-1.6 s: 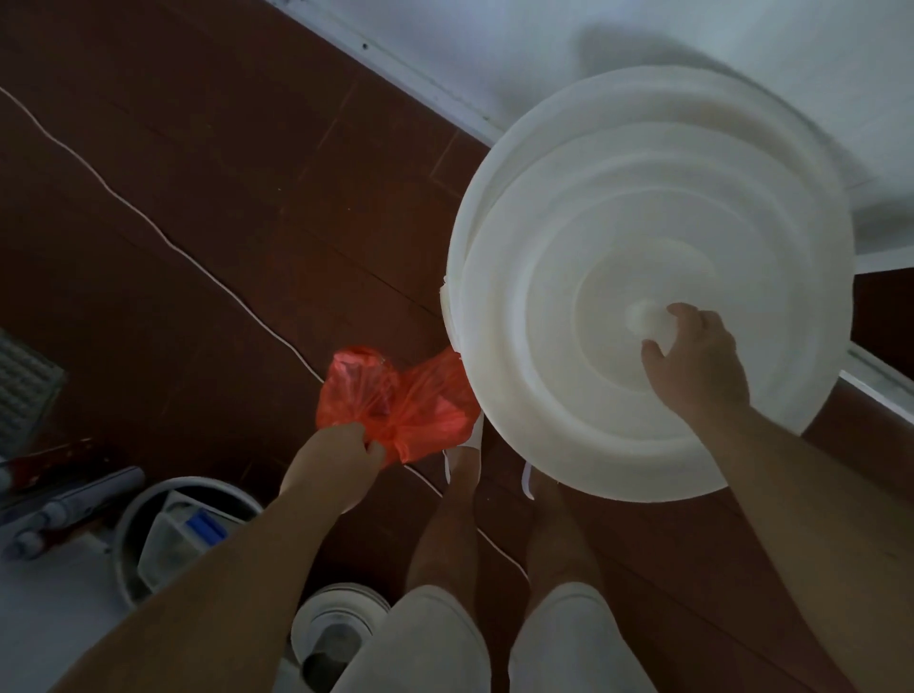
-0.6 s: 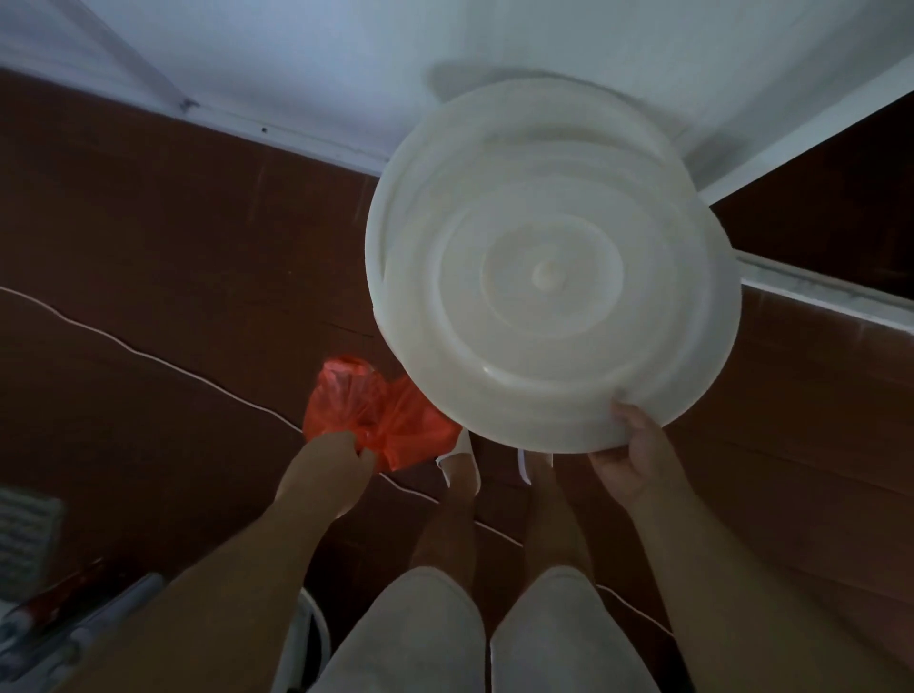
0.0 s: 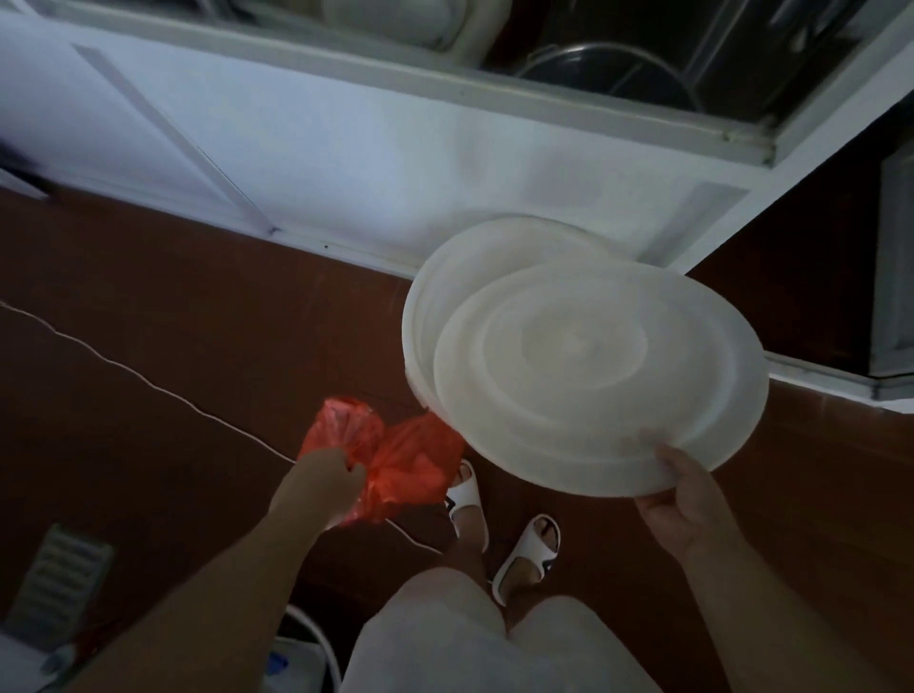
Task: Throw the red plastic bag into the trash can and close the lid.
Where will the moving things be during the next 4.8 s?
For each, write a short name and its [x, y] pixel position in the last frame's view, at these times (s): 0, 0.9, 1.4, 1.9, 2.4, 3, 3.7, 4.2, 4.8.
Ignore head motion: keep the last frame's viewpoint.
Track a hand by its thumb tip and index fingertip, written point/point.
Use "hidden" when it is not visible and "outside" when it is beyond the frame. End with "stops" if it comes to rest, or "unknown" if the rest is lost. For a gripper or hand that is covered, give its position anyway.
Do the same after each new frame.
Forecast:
red plastic bag: [386, 457] outside hidden [559, 222] [468, 213] [468, 213] hidden hidden hidden
round white trash can lid: [594, 372] [776, 446] [866, 458] [857, 509] [788, 496] [646, 382] [550, 341] [524, 336] [522, 335]
left hand: [353, 461]/[344, 476] [363, 304]/[327, 344] [488, 209]/[455, 227] [535, 263]/[517, 268] [517, 270]/[497, 274] [400, 310]/[399, 319] [436, 404]/[430, 414] [430, 398]/[424, 382] [433, 397]/[418, 390]
right hand: [647, 441]/[655, 424] [876, 542]/[868, 521] outside [895, 614]/[908, 613] [840, 613]/[845, 615] [703, 466]/[706, 459] [595, 405]/[599, 396] [563, 411]/[564, 398] [557, 421]/[601, 433]

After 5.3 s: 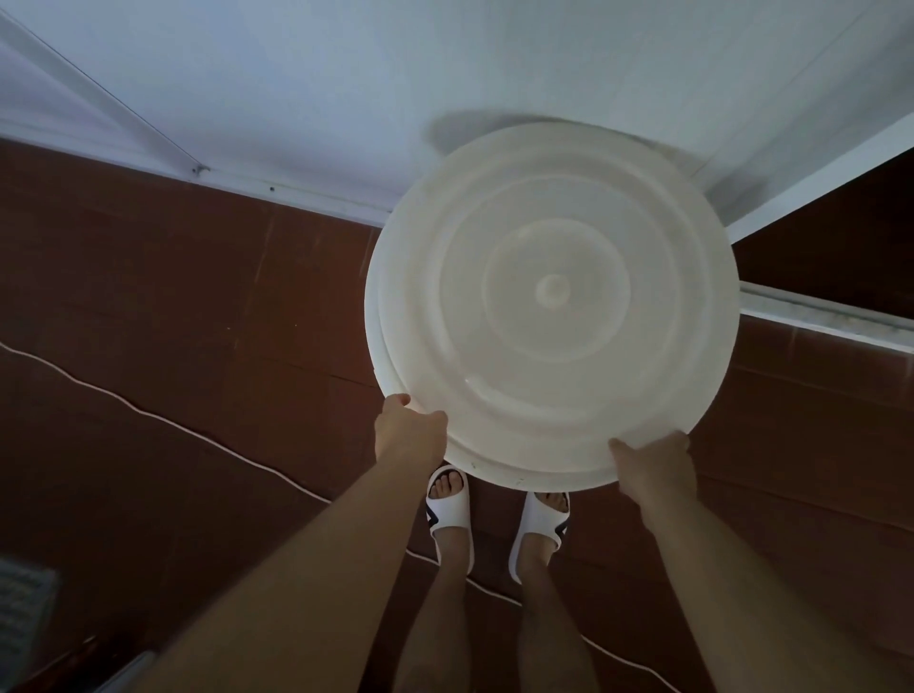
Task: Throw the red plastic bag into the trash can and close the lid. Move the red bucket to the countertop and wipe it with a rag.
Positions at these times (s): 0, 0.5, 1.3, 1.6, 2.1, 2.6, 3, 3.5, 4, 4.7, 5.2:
round white trash can lid: [554, 297] [584, 296] [584, 296] [584, 296] hidden hidden hidden hidden hidden hidden hidden
left hand: [433, 414]/[404, 395] [497, 487]/[495, 437] unknown
right hand: [611, 440]/[664, 441] [683, 520]/[708, 466] unknown

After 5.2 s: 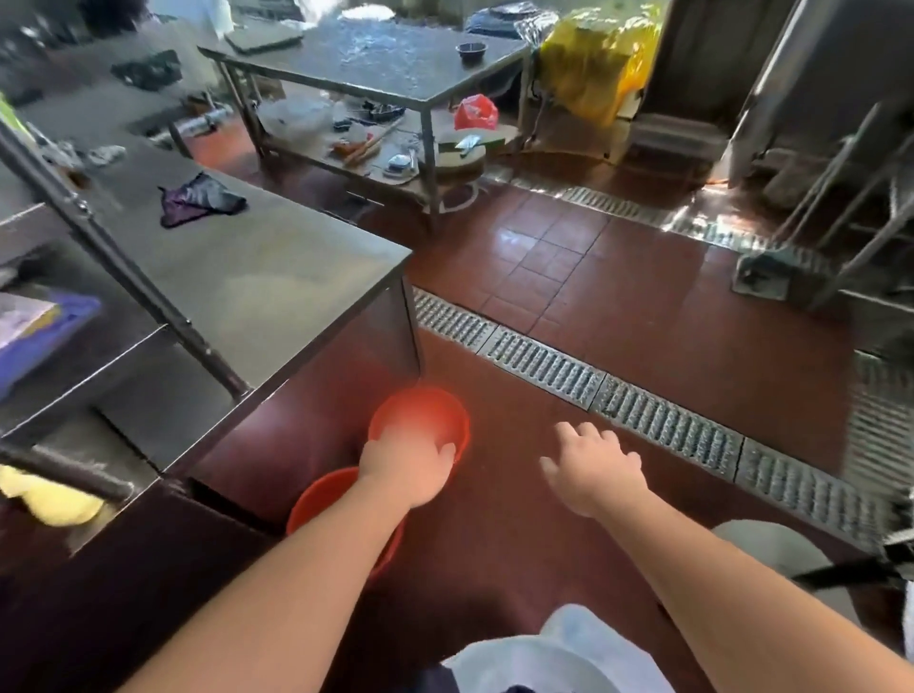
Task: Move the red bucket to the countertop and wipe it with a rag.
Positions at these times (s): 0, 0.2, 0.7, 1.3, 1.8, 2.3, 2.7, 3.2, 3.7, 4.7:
red plastic bucket: [424, 419] [424, 419] [424, 419] [424, 419] [424, 419] [420, 436] [424, 428] [451, 375] [485, 276] [455, 114]
left hand: [449, 439]/[429, 431] [463, 383]/[445, 381] [426, 354]/[412, 367] [405, 390]/[398, 405] [428, 447]/[429, 442] [410, 470]/[406, 475] [406, 461]/[403, 465] [413, 408]/[417, 412] [432, 300]/[442, 303] [400, 109]/[407, 109]
right hand: [542, 455]/[559, 438] [541, 389]/[554, 378] [495, 325]/[502, 321] [445, 334]/[451, 337] [450, 375]/[454, 381] [446, 395]/[447, 395] [444, 383]/[446, 386] [472, 325]/[475, 333] [525, 228]/[520, 232] [491, 70]/[494, 74]

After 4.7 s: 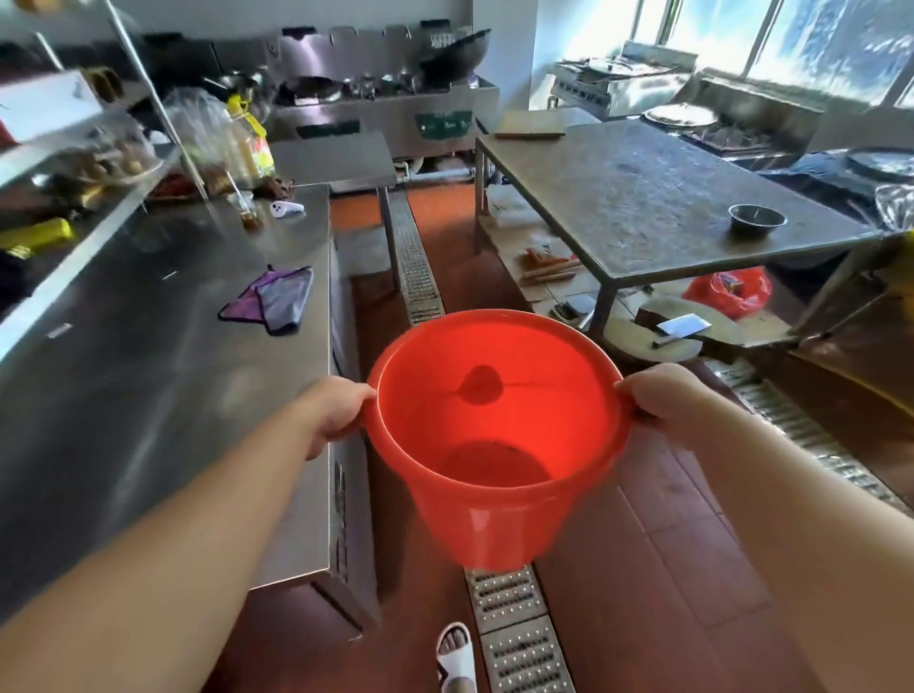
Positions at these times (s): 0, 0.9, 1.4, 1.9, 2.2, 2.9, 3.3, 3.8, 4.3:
red plastic bucket: [497, 429] [383, 263] [267, 278] [187, 304] [163, 303] [155, 292] [155, 283] [143, 274] [141, 282]
gray and purple rag: [271, 299] [271, 299] [271, 299] [271, 299] [271, 299] [271, 299] [271, 299] [278, 299] [250, 287]
left hand: [371, 397]/[377, 406] [292, 267]/[297, 270] [180, 320]/[186, 326] [113, 369]/[122, 367] [117, 368]/[120, 372] [174, 309]/[156, 312] [238, 282]/[218, 288] [203, 278]/[193, 283] [102, 249]/[98, 264]
right hand: [617, 393]/[619, 401] [435, 219]/[436, 218] [295, 235]/[296, 232] [208, 263]/[217, 266] [171, 265]/[177, 274] [272, 311]/[256, 312] [294, 313]/[266, 310] [291, 310]/[287, 315] [227, 252]/[229, 261]

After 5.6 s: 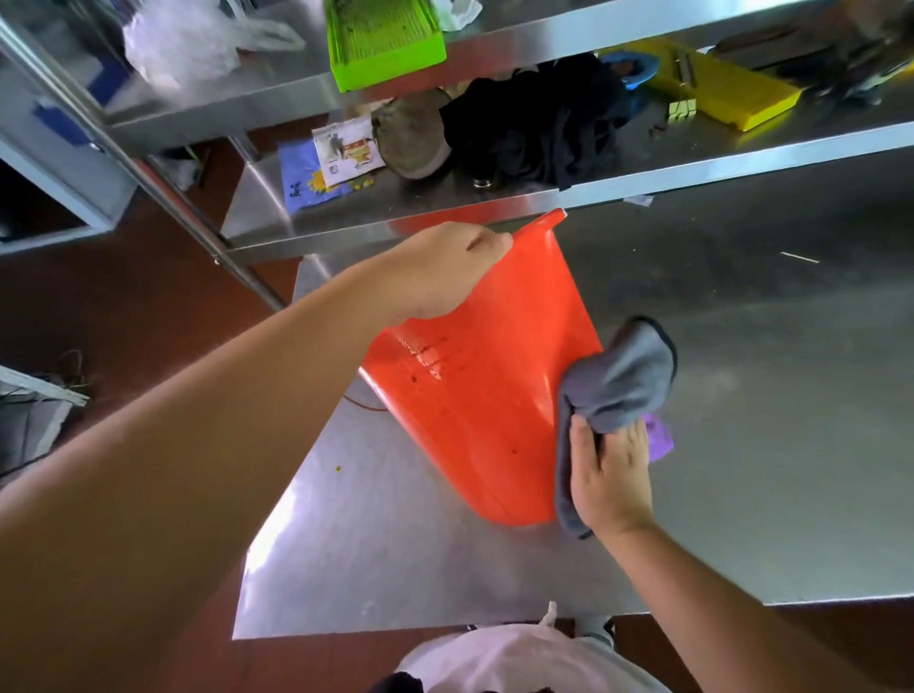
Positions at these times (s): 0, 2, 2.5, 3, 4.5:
red plastic bucket: [483, 379] [501, 352] [489, 338] [473, 352] [453, 344]
gray and purple rag: [617, 400] [570, 386] [610, 363] [558, 333] [577, 367]
left hand: [506, 232]/[506, 246] [557, 203]/[540, 242] [466, 244]/[456, 280] [506, 219]/[501, 254] [410, 187]/[407, 242]
right hand: [580, 417]/[582, 402] [512, 412]/[515, 405] [569, 376]/[572, 385] [520, 309]/[506, 323] [540, 368]/[538, 375]

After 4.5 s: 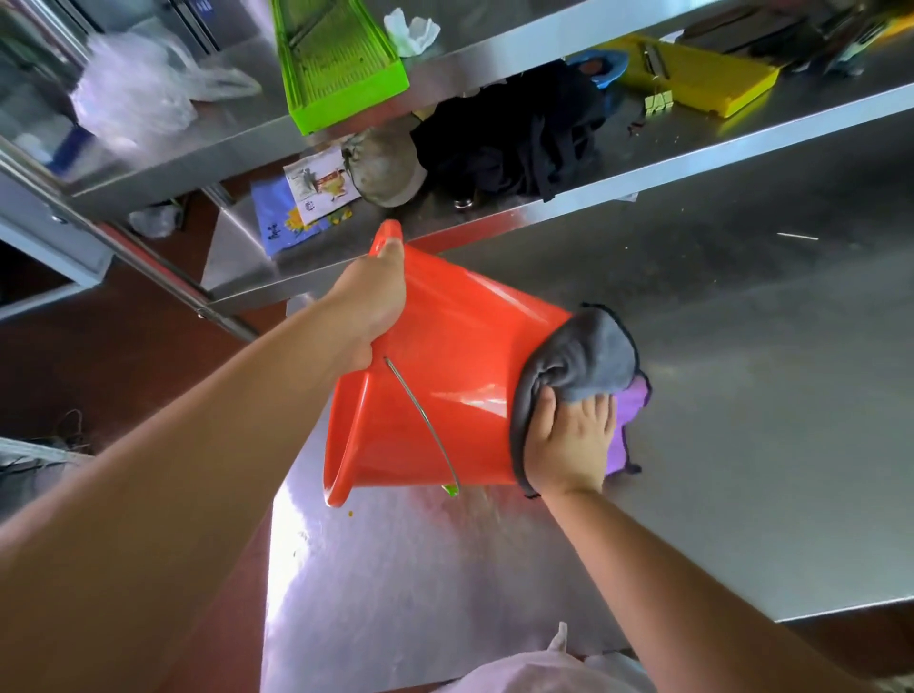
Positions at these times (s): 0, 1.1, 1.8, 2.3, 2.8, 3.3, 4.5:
red plastic bucket: [454, 379] [437, 370] [457, 417] [450, 417] [458, 418] [466, 393] [461, 407]
gray and purple rag: [586, 379] [557, 338] [499, 353] [584, 365] [500, 371] [596, 348] [536, 345]
left hand: [390, 225]/[394, 278] [369, 337]/[365, 353] [382, 328]/[384, 357] [362, 321]/[373, 341] [353, 332]/[363, 348] [398, 328]/[404, 324] [392, 332]/[389, 323]
right hand: [549, 394]/[548, 398] [540, 342]/[542, 340] [447, 386]/[453, 380] [566, 373]/[550, 379] [464, 418]/[469, 401] [578, 351]/[581, 342] [425, 400]/[465, 354]

